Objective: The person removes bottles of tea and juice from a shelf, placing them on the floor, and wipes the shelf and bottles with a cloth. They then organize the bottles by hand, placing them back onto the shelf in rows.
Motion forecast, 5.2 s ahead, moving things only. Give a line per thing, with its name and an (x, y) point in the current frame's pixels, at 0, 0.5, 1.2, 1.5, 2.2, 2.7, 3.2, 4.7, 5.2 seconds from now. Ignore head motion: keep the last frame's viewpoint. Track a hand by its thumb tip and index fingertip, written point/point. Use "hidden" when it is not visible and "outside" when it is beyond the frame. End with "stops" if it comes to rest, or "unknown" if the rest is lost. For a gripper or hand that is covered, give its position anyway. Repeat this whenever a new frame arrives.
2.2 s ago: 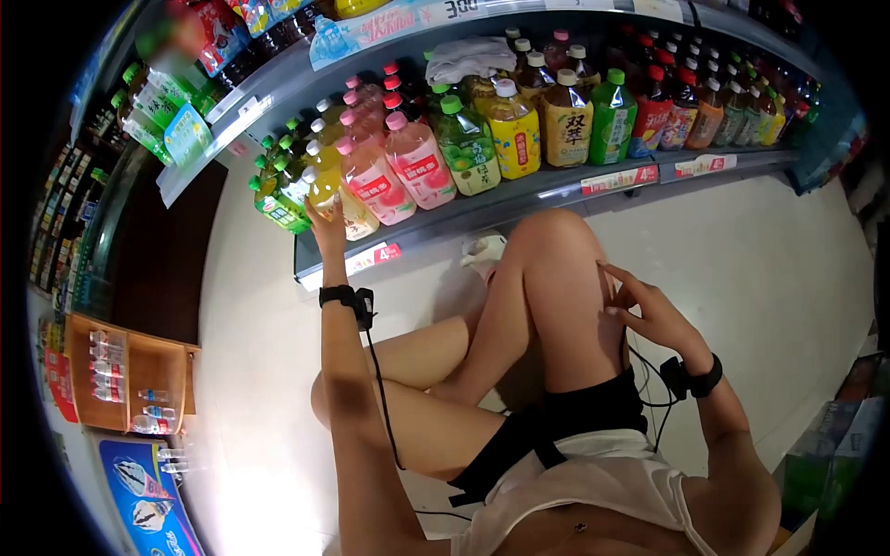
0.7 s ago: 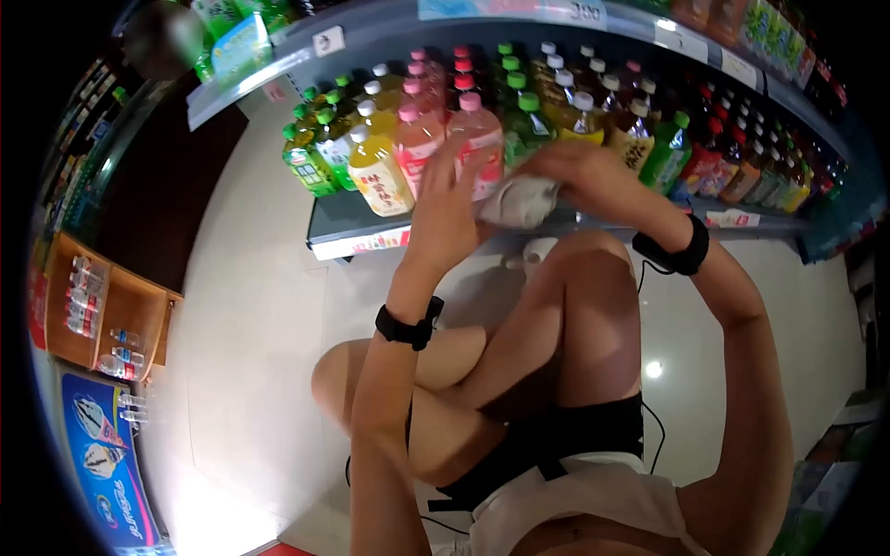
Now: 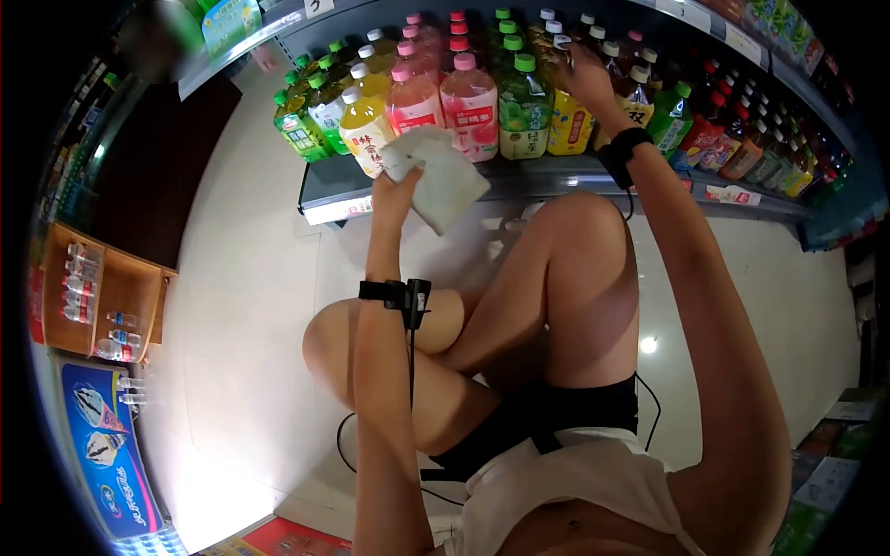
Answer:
light gray cleaning cloth: (438, 177) (448, 161) (426, 226) (402, 268) (417, 270) (408, 311) (240, 295) (578, 217) (568, 220)
yellow lemon drink bottle: (569, 117) (571, 114) (596, 122) (645, 171) (665, 255) (665, 260) (663, 262) (672, 248) (672, 248)
green plum tea bottle: (524, 111) (524, 111) (524, 111) (524, 111) (524, 111) (524, 111) (524, 111) (572, 124) (726, 250)
left hand: (422, 167)/(414, 163) (439, 168)/(420, 138) (390, 233)/(376, 212) (366, 277)/(367, 259) (385, 275)/(382, 262) (364, 323)/(359, 302) (162, 335)/(135, 285) (529, 244)/(556, 218) (511, 233)/(536, 212)
right hand: (557, 60)/(567, 48) (565, 66)/(580, 50) (599, 92)/(609, 97) (669, 135)/(678, 141) (680, 231)/(687, 231) (682, 232)/(690, 237) (684, 233)/(690, 238) (587, 108)/(603, 100) (738, 253)/(745, 251)

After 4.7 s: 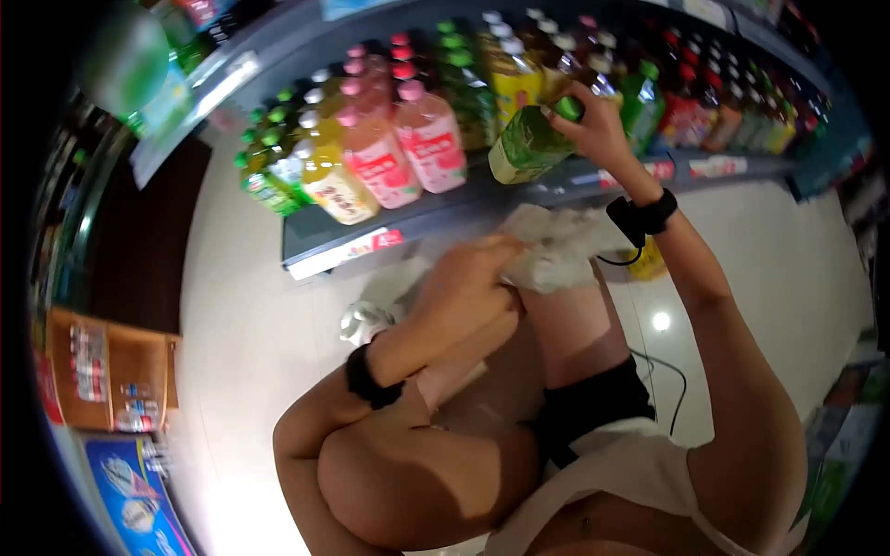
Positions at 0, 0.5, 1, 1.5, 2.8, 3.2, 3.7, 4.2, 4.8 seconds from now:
light gray cleaning cloth: (553, 247) (538, 254) (535, 260) (540, 255) (509, 257) (496, 235) (407, 183) (362, 214) (458, 241)
yellow lemon drink bottle: (645, 259) (645, 259) (645, 259) (645, 259) (705, 246) stops
green plum tea bottle: (533, 142) (707, 270) (691, 297) (710, 284) (696, 293) stops
green plum tea bottle: (471, 101) (471, 101) (471, 101) (471, 101) (471, 101) (471, 101) (471, 101) (470, 103) (555, 144)
left hand: (506, 285)/(531, 252) (485, 278)/(508, 250) (486, 288)/(501, 258) (495, 279)/(504, 256) (470, 289)/(471, 258) (459, 272)/(454, 240) (367, 209)/(348, 179) (323, 203)/(321, 131) (466, 190)/(498, 148)
right hand: (547, 115)/(564, 102) (733, 240)/(740, 237) (707, 277)/(716, 272) (733, 261)/(730, 267) (735, 241)/(734, 230) (737, 224)/(729, 196) (586, 232)/(565, 209) (449, 72)/(452, 43) (563, 85)/(577, 61)

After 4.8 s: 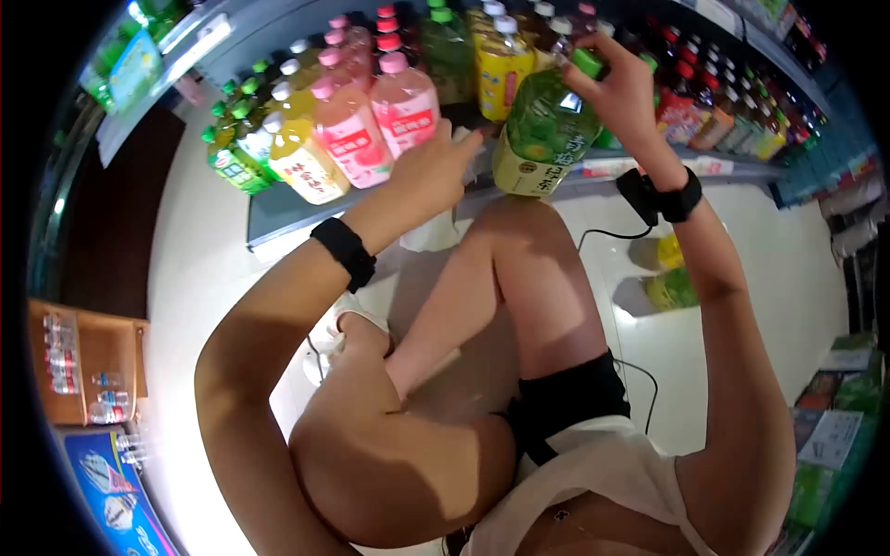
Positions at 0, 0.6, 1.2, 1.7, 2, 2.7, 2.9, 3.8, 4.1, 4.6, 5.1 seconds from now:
light gray cleaning cloth: (434, 227) (505, 168) (514, 190) (519, 208) (525, 225) (490, 361) (489, 365) (558, 294) (517, 269) (551, 223) (626, 221)
green plum tea bottle: (548, 128) (655, 227) (656, 218) (681, 227) (684, 260) (631, 241) (621, 243) (673, 200) (654, 225) (657, 236) (673, 226)
left hand: (446, 171)/(483, 128) (482, 191)/(536, 162) (503, 233)/(543, 210) (526, 261)/(538, 245) (537, 294)/(557, 271) (544, 322)/(568, 309) (542, 336)/(553, 320) (547, 275)/(606, 226) (495, 243)/(522, 175) (522, 244)/(573, 215) (633, 141)/(649, 117)
right hand: (562, 67)/(580, 44) (663, 203)/(677, 193) (668, 202)/(679, 187) (721, 187)/(731, 166) (722, 162)/(724, 158) (658, 124)/(639, 138) (640, 126)/(626, 135) (685, 160)/(701, 153) (671, 192)/(685, 189) (673, 217)/(688, 206) (648, 237)/(645, 213)

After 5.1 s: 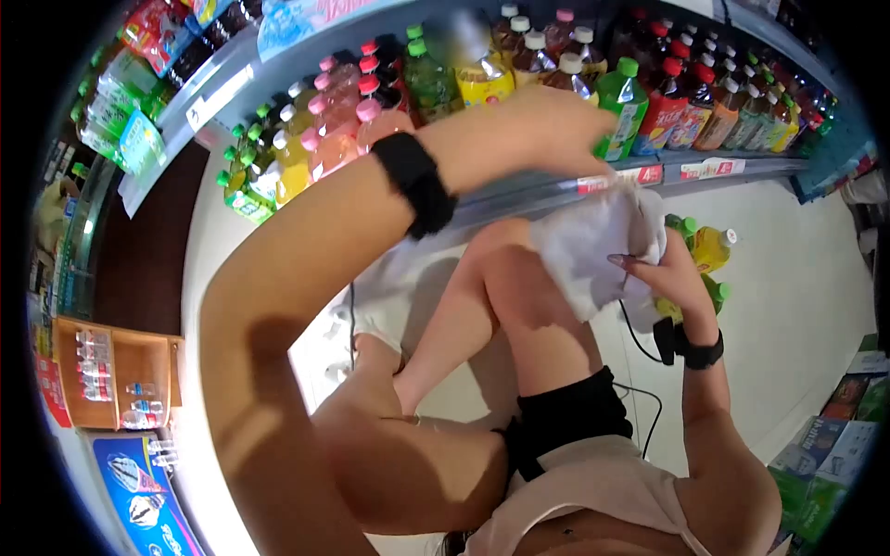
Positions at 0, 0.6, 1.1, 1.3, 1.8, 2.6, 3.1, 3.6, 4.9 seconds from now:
light gray cleaning cloth: (601, 247) (599, 328) (620, 332) (649, 311) (605, 340) (611, 330) (639, 318) (622, 315) (480, 304)
yellow lemon drink bottle: (483, 75) (492, 104) (505, 148) (568, 173) (645, 270) (650, 283) (648, 275) (639, 279) (639, 279)
left hand: (592, 166)/(614, 135) (503, 69)/(491, 58) (522, 93)/(506, 81) (590, 125)/(579, 104) (649, 271)/(646, 253) (653, 288)/(666, 279) (664, 277)/(679, 269) (577, 243)/(584, 196) (471, 304)/(475, 281)
right hand: (624, 263)/(622, 237) (612, 336)/(616, 316) (635, 345)/(642, 317) (669, 314)/(680, 260) (625, 304)/(667, 255) (639, 297)/(667, 267) (660, 284)/(683, 259) (646, 294)/(681, 253) (407, 66)/(412, 44)

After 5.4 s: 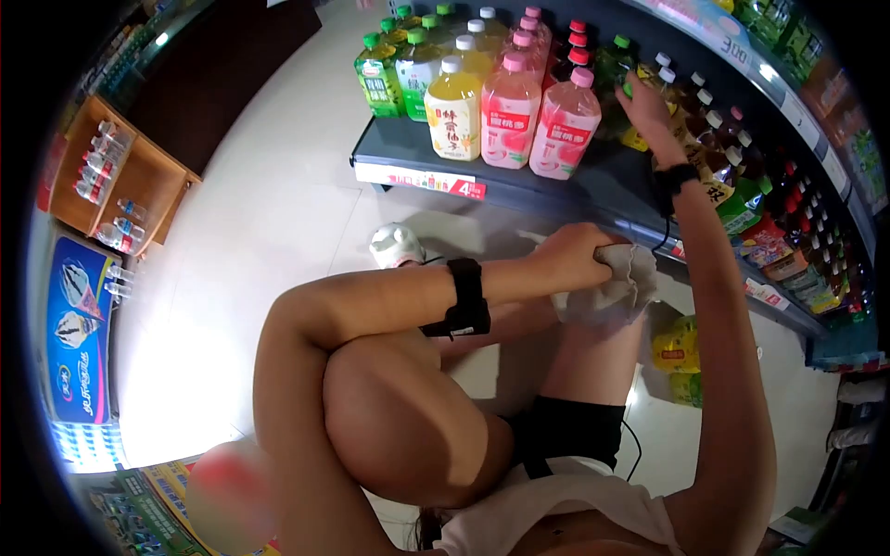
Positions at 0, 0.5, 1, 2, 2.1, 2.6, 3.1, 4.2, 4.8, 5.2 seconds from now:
light gray cleaning cloth: (613, 284) (610, 285) (607, 284) (613, 304) (614, 305) (605, 294) (605, 297) (648, 337) (645, 324) (739, 322)
green plum tea bottle: (616, 111) (668, 161) (686, 303) stops
yellow lemon drink bottle: (638, 135) (638, 135) (638, 135) (638, 135) (638, 135) (651, 113) (651, 124) (709, 445) (711, 426) (717, 426)
left hand: (605, 273)/(623, 254) (594, 273)/(603, 251) (590, 269)/(604, 255) (600, 281)/(617, 272) (598, 283)/(610, 276) (599, 275)/(604, 269) (594, 276)/(602, 271) (584, 287)/(595, 285) (568, 258)/(573, 253) (423, 115)/(426, 111)
right hand: (616, 87)/(628, 79) (705, 138)/(720, 136) (715, 279)/(727, 274) (708, 282)/(727, 263) (704, 260)/(722, 232) (653, 83)/(673, 66) (654, 104)/(669, 103) (737, 438)/(744, 443) (723, 426)/(740, 424) (741, 422)/(749, 414)

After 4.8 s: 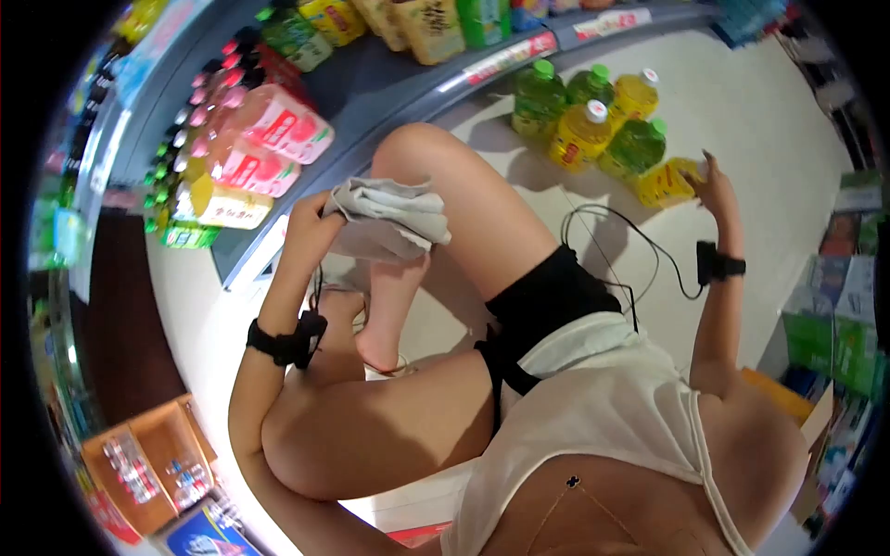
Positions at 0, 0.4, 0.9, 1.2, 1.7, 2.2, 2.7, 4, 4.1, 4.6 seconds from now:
light gray cleaning cloth: (388, 218) (210, 262) (208, 309) (218, 291) (255, 260) (231, 268) (222, 267) stops
left hand: (339, 216)/(345, 206) (181, 265)/(184, 255) (180, 317)/(181, 302) (198, 288)/(198, 270) (239, 243)/(241, 234) (233, 290)/(232, 287) (193, 306)/(191, 313) outside outside (192, 328)/(185, 308)
right hand: (684, 170)/(702, 154) (690, 156)/(692, 141) (644, 167)/(642, 146) (612, 174)/(601, 153) (555, 178)/(541, 160) (538, 162)/(523, 148) (493, 174)/(475, 163) (442, 188)/(434, 179) (445, 187)/(440, 178) (429, 161)/(423, 153)

